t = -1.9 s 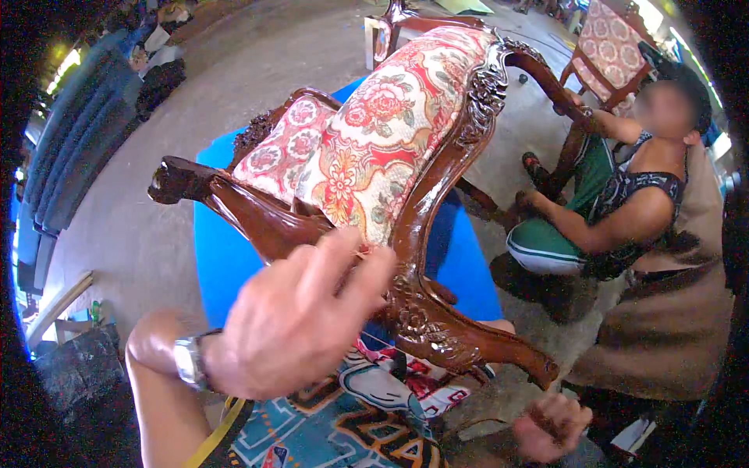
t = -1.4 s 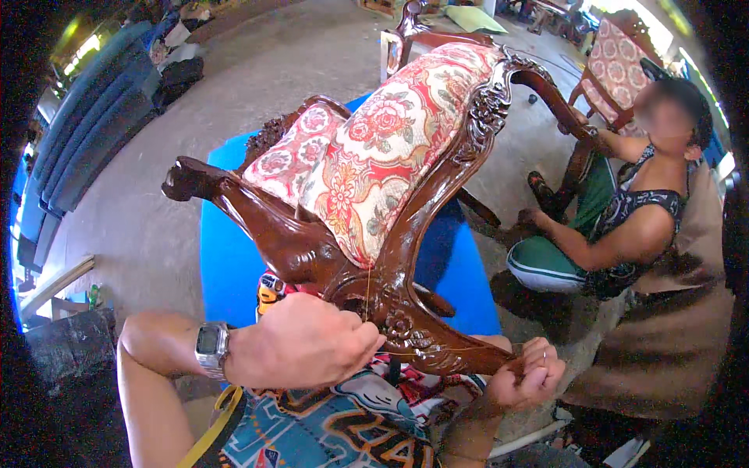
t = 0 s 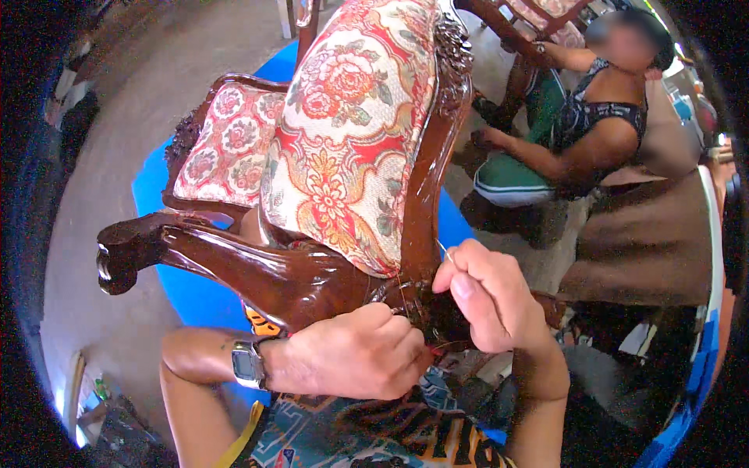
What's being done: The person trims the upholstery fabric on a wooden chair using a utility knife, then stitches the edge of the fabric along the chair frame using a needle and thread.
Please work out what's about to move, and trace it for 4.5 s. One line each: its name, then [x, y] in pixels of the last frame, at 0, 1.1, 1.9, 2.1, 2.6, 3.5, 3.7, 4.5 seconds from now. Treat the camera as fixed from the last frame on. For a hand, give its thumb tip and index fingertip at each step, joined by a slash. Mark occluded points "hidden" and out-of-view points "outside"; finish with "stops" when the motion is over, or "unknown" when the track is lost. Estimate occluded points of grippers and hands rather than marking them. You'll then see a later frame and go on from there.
curved needle with tan thread: [445, 252] [420, 345] [439, 282] [399, 292] [399, 271] [395, 276] [387, 277] [387, 281]
left hand: [402, 362]/[402, 353] [368, 374]/[370, 367] [328, 367]/[364, 354] [328, 365]/[362, 353] [335, 366]/[362, 352] [334, 372]/[364, 354] [336, 373]/[366, 356] [349, 371]/[362, 358]
right hand: [446, 285]/[441, 284] [445, 332]/[445, 331] [452, 285]/[452, 290] [419, 293]/[421, 299] [417, 277]/[420, 282] [410, 279]/[417, 288] [404, 280]/[410, 286] [399, 284]/[394, 293]

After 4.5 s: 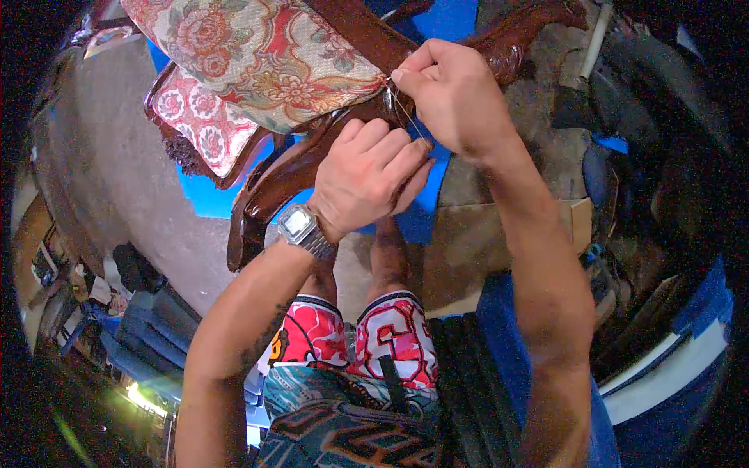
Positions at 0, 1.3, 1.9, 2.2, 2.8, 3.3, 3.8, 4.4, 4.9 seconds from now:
curved needle with tan thread: [390, 80] [384, 65] [396, 75] [400, 79] [400, 75] [398, 79] [398, 78] [409, 77] [409, 76]
left hand: [424, 165]/[423, 149] [372, 155]/[354, 81] [369, 162]/[353, 88] [371, 166]/[357, 94] [368, 164]/[354, 92] [368, 162]/[353, 91] [366, 164]/[352, 93] [378, 166]/[355, 94] [372, 166]/[357, 92]
right hand: [401, 73]/[406, 81] [392, 66]/[416, 64] [407, 74]/[429, 78] [400, 78]/[421, 84] [400, 72]/[420, 76] [402, 81]/[410, 87] [390, 98]/[414, 90] [413, 65]/[422, 84] [410, 70]/[426, 80]

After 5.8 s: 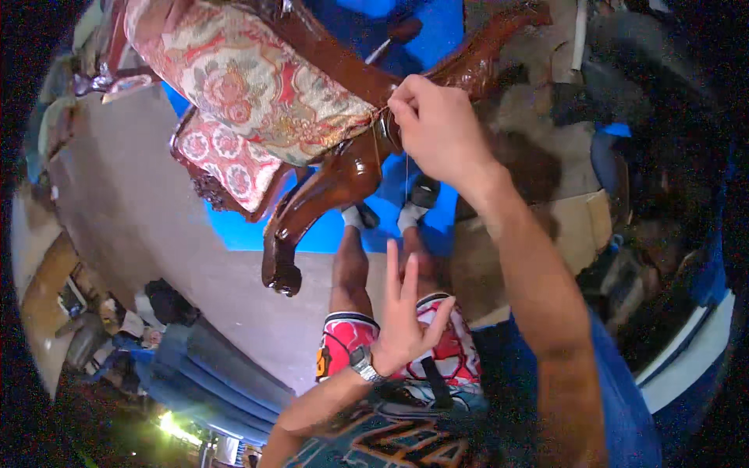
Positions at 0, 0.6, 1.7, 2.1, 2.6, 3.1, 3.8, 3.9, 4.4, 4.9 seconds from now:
curved needle with tan thread: [385, 109] [387, 128] [383, 127] [369, 123] [352, 128] [361, 126] [334, 147] [322, 157] [350, 340] [301, 291]
left hand: [455, 297]/[421, 247] [393, 353]/[403, 312] [354, 134]/[363, 126] [337, 134]/[334, 118] [310, 156]/[331, 125] [344, 129]/[348, 122] [333, 133]/[313, 144] [311, 153]/[295, 166] [348, 119]/[374, 53] [378, 112]/[373, 58]
right hand: [391, 99]/[399, 104] [429, 125]/[417, 102] [450, 171]/[484, 163] [355, 145]/[366, 134] [351, 141]/[360, 133] [351, 143]/[365, 132] [317, 166]/[328, 160] [307, 181]/[321, 176] [361, 347]/[356, 365] [317, 375]/[318, 388]

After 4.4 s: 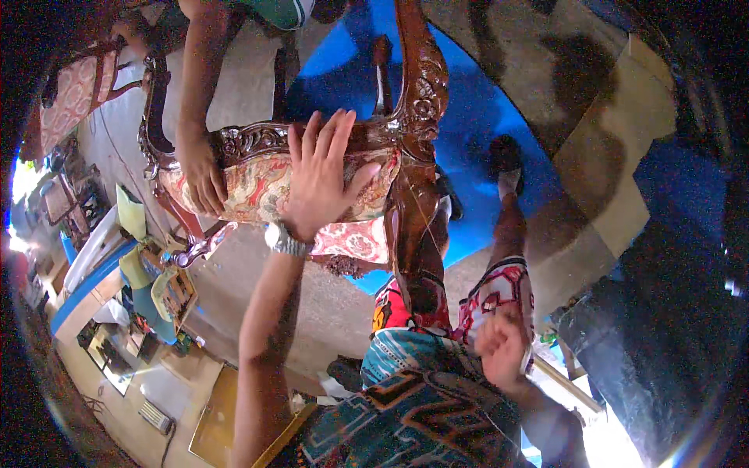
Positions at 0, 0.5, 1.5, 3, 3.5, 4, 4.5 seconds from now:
curved needle with tan thread: [482, 318] [440, 300] [540, 326] [396, 166] [401, 157] [406, 147] [398, 158]
left hand: [379, 167]/[354, 116] [396, 145]/[361, 113] [389, 187]/[376, 171] [398, 202]/[385, 178] [400, 199]/[386, 172] [388, 207]/[361, 208] [387, 212]/[357, 210]
right hand: [494, 320]/[498, 337] [481, 362]/[486, 373] [578, 331]/[580, 342] [412, 169]/[396, 171] [443, 133]/[404, 157] [408, 152]/[393, 152] [402, 167]/[393, 158]

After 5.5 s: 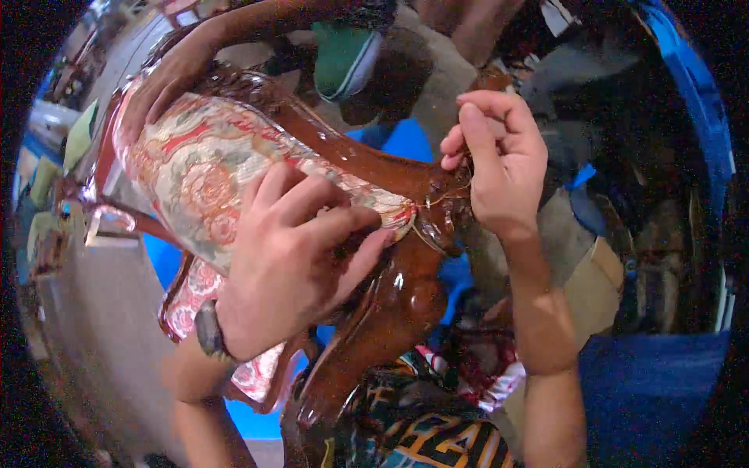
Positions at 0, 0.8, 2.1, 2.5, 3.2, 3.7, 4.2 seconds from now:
curved needle with tan thread: [461, 158] [452, 112] [407, 180] [414, 183] [413, 205] [411, 205] [402, 213]
left hand: [374, 233]/[366, 214] [350, 258]/[386, 219] [387, 227]/[385, 212] [357, 260]/[385, 224] [356, 263]/[386, 228] [356, 261]/[387, 230] [353, 261]/[381, 231]
right hand: [466, 104]/[458, 99] [458, 121]/[456, 129] [426, 174]/[432, 179] [433, 181]/[441, 188] [433, 199]/[442, 208] [432, 199]/[437, 205] [415, 207]/[421, 210]

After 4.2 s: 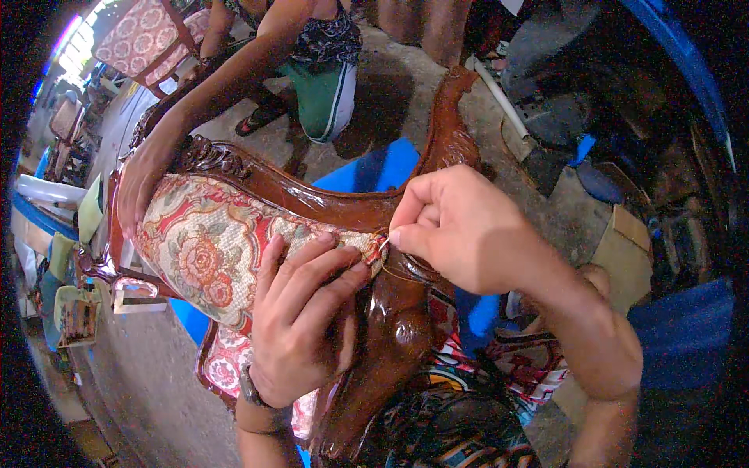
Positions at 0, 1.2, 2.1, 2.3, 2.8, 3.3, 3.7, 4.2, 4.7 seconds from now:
curved needle with tan thread: [384, 245] [389, 244] [399, 240] [386, 243] [343, 285] [538, 307] [634, 333] [653, 281] [648, 296]
left hand: [343, 301]/[360, 270] [344, 301]/[360, 276] [345, 291]/[355, 270] [350, 283]/[353, 264] [327, 312]/[316, 312] [515, 418]/[524, 260] [349, 266]/[328, 224] [361, 266]/[344, 257] [325, 361]/[347, 302]
right hand: [395, 236]/[402, 238] [392, 241]/[400, 244] [407, 240]/[413, 237] [391, 223]/[406, 231] [419, 249]/[418, 214] [539, 367]/[539, 353] [701, 289]/[680, 317] [663, 283]/[644, 307] [653, 297]/[636, 315]

